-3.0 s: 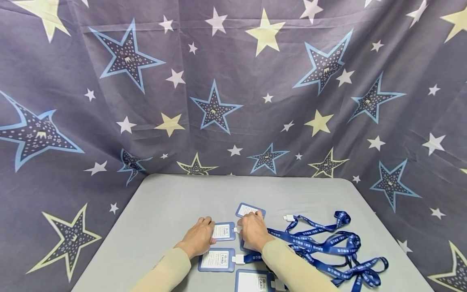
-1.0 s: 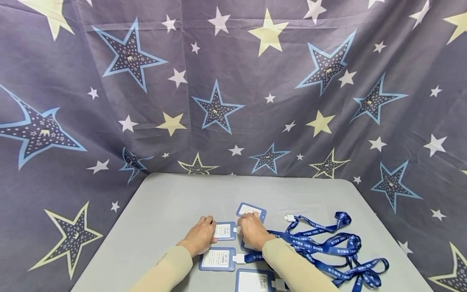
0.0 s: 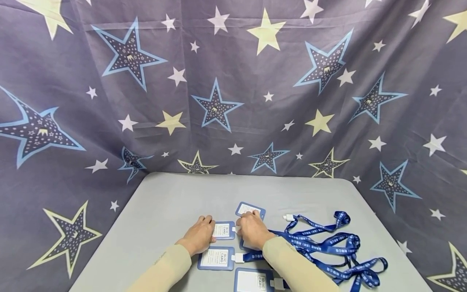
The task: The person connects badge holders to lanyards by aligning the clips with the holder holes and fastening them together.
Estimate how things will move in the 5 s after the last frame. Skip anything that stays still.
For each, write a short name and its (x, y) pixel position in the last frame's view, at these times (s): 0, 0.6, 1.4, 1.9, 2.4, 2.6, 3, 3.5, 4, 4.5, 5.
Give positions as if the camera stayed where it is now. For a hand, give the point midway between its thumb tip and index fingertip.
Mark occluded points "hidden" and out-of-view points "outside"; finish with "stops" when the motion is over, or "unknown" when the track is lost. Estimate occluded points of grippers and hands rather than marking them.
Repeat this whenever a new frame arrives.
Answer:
blue lanyard with white clip: (311, 241) (311, 242) (311, 243) (336, 237) stops
left hand: (210, 230) (210, 229) (212, 227) (220, 226) (224, 228) (225, 228) (228, 229) (233, 232) (238, 233) stops
right hand: (232, 229) (234, 223) (242, 222) (247, 225) (252, 227) (254, 227) (260, 227) (268, 223) (275, 219) (282, 214) (282, 217)

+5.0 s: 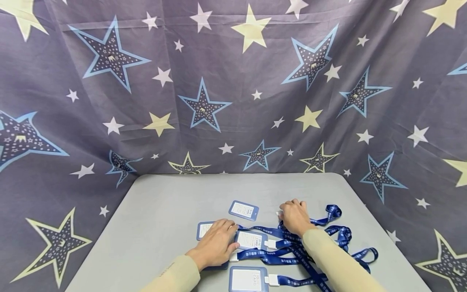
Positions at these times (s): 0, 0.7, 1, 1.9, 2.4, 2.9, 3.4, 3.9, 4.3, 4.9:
left hand: (232, 233) (232, 234) (232, 233) (232, 231) (233, 221) (234, 214) (234, 210) (236, 207) stops

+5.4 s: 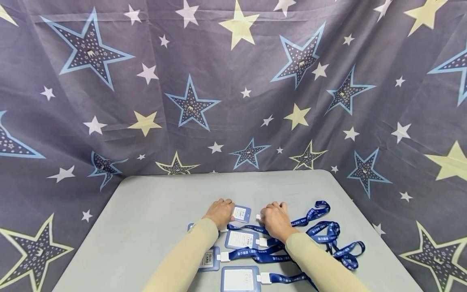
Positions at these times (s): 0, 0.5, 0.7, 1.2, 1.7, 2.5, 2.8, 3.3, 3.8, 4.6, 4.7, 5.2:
right hand: (256, 219) (253, 219) (252, 219) (250, 218) (250, 219) (249, 219) (249, 219) (249, 218) (249, 218) (248, 220) (248, 220) (249, 214)

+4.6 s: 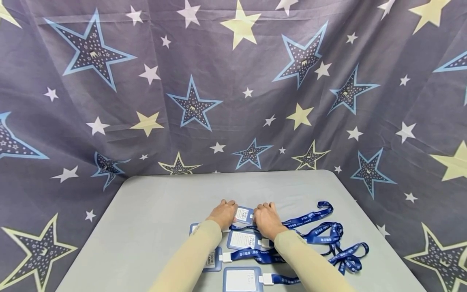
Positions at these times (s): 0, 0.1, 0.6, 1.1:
left hand: (231, 213) (231, 213) (229, 209) (222, 209)
right hand: (250, 220) (250, 220) (251, 214) (255, 211)

